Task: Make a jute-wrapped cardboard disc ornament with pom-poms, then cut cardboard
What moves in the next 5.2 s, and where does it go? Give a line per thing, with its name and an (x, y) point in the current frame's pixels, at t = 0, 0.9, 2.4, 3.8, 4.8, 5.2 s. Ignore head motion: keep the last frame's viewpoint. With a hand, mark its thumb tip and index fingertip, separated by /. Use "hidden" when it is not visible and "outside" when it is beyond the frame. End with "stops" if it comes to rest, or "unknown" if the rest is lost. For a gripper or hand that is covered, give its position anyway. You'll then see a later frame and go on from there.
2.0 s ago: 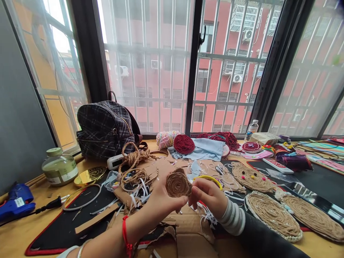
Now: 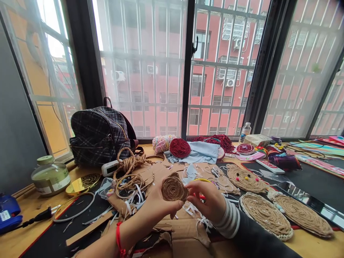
small jute-wrapped cardboard disc: (173, 188) (173, 189) (175, 183) (177, 199) (182, 227) (182, 227)
left hand: (185, 203)/(178, 179) (185, 203)/(179, 182) (180, 185)/(180, 185) (179, 188)/(178, 195) (119, 175)/(119, 178) (104, 192)/(113, 180)
right hand: (187, 197)/(184, 188) (187, 196)/(182, 190) (188, 185)/(185, 190) (181, 191)/(190, 198) (194, 184)/(201, 192) (198, 180)/(204, 188)

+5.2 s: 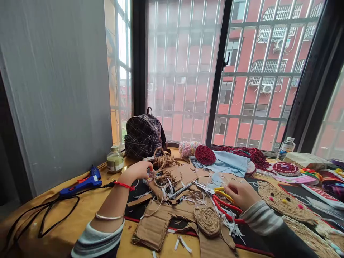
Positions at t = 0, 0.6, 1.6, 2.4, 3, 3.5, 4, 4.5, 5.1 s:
small clear plastic pom-pom box: (150, 174) (148, 176) (156, 173) (189, 196) (192, 200) (193, 200) (191, 204) (189, 194) (191, 198)
left hand: (148, 177)/(153, 169) (144, 177)/(149, 178) (149, 164)/(157, 162) (188, 188)/(193, 190) (190, 210)/(198, 186) (191, 208)/(200, 186) (190, 211)/(201, 188) (190, 208)/(198, 188) (191, 215)/(198, 195)
right hand: (225, 186)/(230, 195) (224, 190)/(228, 199) (220, 190)/(223, 197) (196, 198)/(193, 198) (197, 203)/(195, 202) (196, 202)/(196, 204) (193, 204)/(194, 205) (201, 202)/(203, 207) (198, 211)/(205, 216)

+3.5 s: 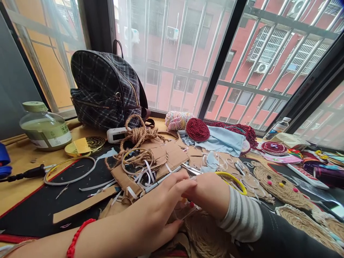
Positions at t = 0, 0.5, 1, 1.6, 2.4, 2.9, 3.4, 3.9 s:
small clear plastic pom-pom box: (184, 208) (181, 215) (182, 202) (183, 204) (183, 204) (181, 212) (180, 201) (183, 192)
left hand: (178, 215)/(199, 185) (176, 220)/(200, 188) (176, 212)/(193, 184) (178, 222)/(191, 192) (175, 213)/(193, 184) (177, 214)/(197, 179) (174, 212)/(189, 176) (195, 234)/(188, 218)
right hand: (184, 195)/(183, 196) (179, 198)/(181, 198) (195, 204)/(197, 209) (189, 216)/(199, 222) (201, 186)/(195, 192) (181, 193)/(179, 194) (189, 205)/(191, 212) (192, 210)/(195, 216)

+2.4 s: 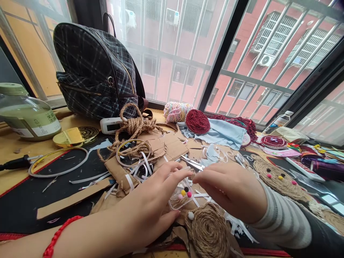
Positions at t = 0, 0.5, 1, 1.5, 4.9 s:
small clear plastic pom-pom box: (181, 196) (179, 205) (177, 194) (182, 185) (174, 192)
white pom-pom: (191, 216) (191, 216) (191, 216) hidden (209, 223)
left hand: (173, 206)/(193, 177) (175, 207)/(198, 172) (172, 205)/(188, 168) (195, 230)/(187, 213) unknown
right hand: (202, 179)/(195, 185) (180, 186)/(177, 186) (188, 198)/(191, 205) (192, 204)/(195, 210) (214, 220)/(204, 222)

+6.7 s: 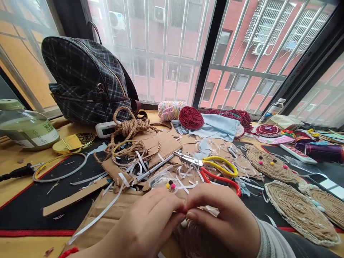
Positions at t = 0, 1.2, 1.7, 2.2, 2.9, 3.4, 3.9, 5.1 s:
small jute-wrapped cardboard disc: (196, 238) (196, 238) (196, 238) (196, 238) (196, 238) (196, 238) (200, 224) (198, 219)
white pom-pom: (184, 223) (186, 217) (186, 217) (185, 215) (188, 215) stops
pink pom-pom: hidden (187, 228) hidden hidden (185, 220) (186, 221) (186, 221) (201, 206)
left hand: (180, 209)/(190, 214) (181, 222)/(185, 240) unknown
right hand: (186, 211)/(184, 216) (189, 208)/(186, 214) (189, 206)/(186, 214) (189, 210)/(184, 219) (202, 189)/(198, 190) (198, 189)/(188, 190) (188, 227)/(190, 208) (204, 205)/(194, 201)

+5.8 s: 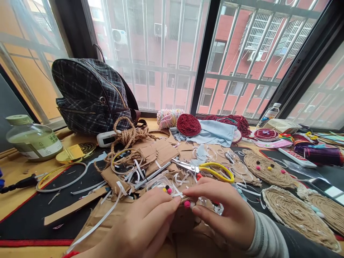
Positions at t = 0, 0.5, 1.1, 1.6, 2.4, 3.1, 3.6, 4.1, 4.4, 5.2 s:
small jute-wrapped cardboard disc: (184, 217) (184, 231) (183, 232) (183, 224) (193, 235) (193, 235) (193, 235) (193, 235) (193, 235) (196, 232)
pink pom-pom: (187, 204) (185, 215) (183, 212) (184, 208) (184, 206) (184, 206) (184, 206) (184, 206) (184, 206) hidden
left hand: (165, 211)/(186, 208) (178, 212)/(184, 214) (174, 212)/(183, 221) (171, 210)/(183, 215) (162, 197)/(172, 194) (157, 194)/(160, 201) unknown
right hand: (194, 208)/(183, 195) (187, 216)/(181, 211) (188, 210)/(179, 209) (187, 207)/(181, 203) (197, 187)/(191, 189) (198, 188)/(193, 192) (198, 189)/(192, 192) (196, 190)/(191, 195) (194, 192)/(189, 193) (199, 182)/(198, 184)

